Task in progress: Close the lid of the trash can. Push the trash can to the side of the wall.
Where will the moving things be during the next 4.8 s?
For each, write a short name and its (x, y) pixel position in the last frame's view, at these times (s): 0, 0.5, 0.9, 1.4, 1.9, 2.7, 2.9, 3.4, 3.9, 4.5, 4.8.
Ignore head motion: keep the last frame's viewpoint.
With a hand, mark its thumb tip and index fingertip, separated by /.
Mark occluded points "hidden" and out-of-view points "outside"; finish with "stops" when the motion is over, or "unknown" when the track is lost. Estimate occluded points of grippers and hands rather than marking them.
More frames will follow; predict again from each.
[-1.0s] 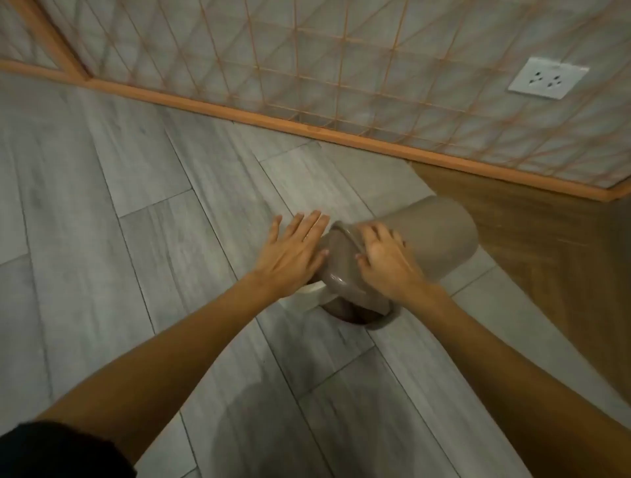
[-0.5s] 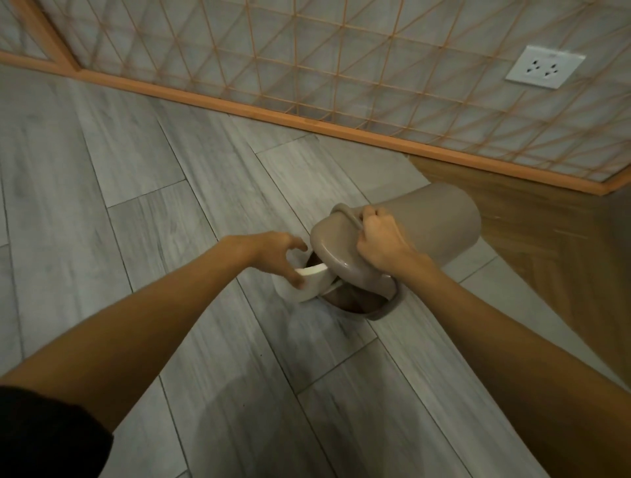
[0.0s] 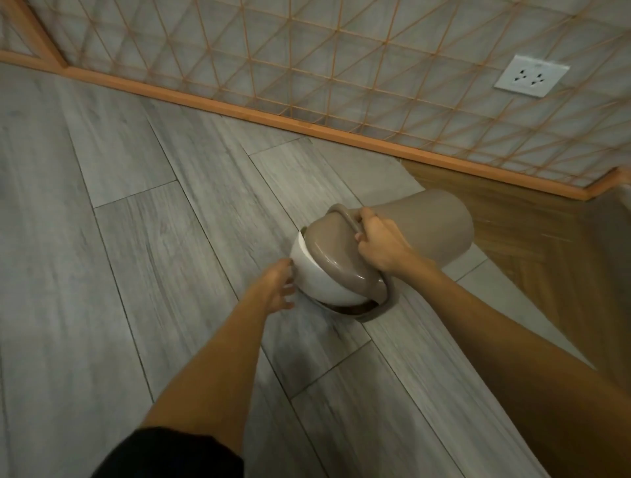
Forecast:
taupe trash can with white swing lid: (385, 248) (382, 248) (400, 220) (421, 216) (429, 214) (455, 221) (449, 222) (444, 218) (437, 194) (427, 150) (423, 134)
left hand: (295, 259)/(290, 269) (297, 251)/(317, 278) (336, 191)/(322, 213) (404, 173)/(362, 162) (405, 218)/(370, 158) (421, 256)/(385, 183) (401, 206)/(362, 186) (423, 250)/(370, 192) (420, 216)/(384, 162) (410, 155)/(379, 137) (406, 132)/(381, 116)
right hand: (361, 233)/(360, 224) (377, 225)/(369, 199) (450, 187)/(439, 163) (492, 208)/(481, 189) (500, 213)/(482, 194) (475, 282)/(541, 219) (467, 274)/(510, 220) (475, 269)/(496, 208) (465, 233)/(485, 184) (456, 170)/(466, 164) (447, 143)/(459, 146)

